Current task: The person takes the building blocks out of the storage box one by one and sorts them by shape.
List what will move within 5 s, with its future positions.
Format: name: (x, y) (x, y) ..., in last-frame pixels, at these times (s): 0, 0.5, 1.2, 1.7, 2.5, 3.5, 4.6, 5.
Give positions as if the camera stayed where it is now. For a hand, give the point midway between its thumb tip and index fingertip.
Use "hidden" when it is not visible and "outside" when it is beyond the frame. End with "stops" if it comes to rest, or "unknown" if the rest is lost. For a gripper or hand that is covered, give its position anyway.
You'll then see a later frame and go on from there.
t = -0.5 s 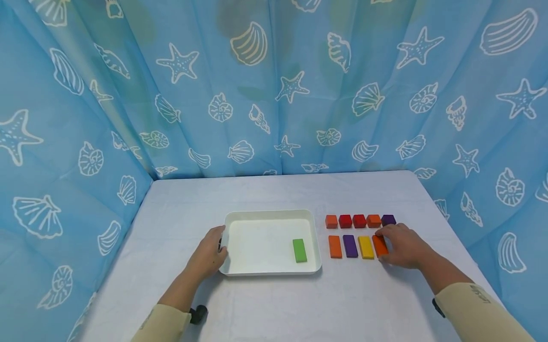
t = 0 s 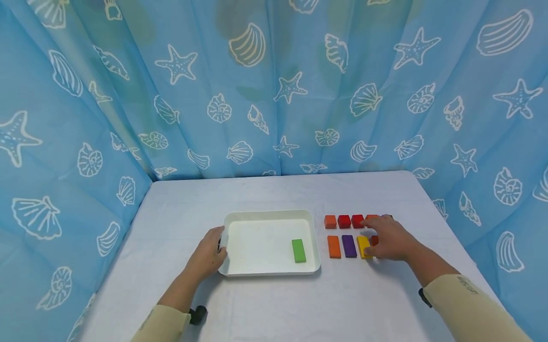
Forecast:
green rectangular block: (299, 250) (299, 250) (299, 250) (299, 250) (298, 249) (307, 238) (362, 239) (377, 239)
right hand: (361, 237) (328, 229) (303, 239) (301, 249) (304, 249) (312, 238) (361, 238) (376, 240)

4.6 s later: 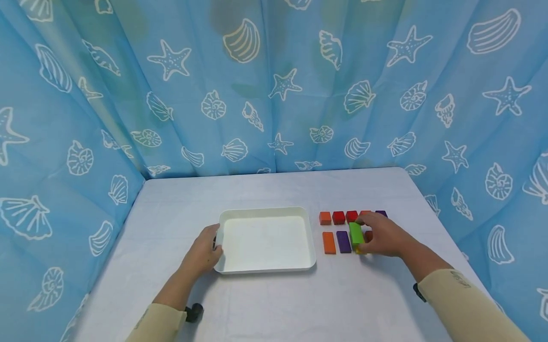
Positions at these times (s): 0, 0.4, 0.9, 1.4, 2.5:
green rectangular block: (356, 235) (371, 235) (388, 240) (388, 241) hidden
right hand: (356, 234) (370, 236) (386, 240) (387, 241) unknown

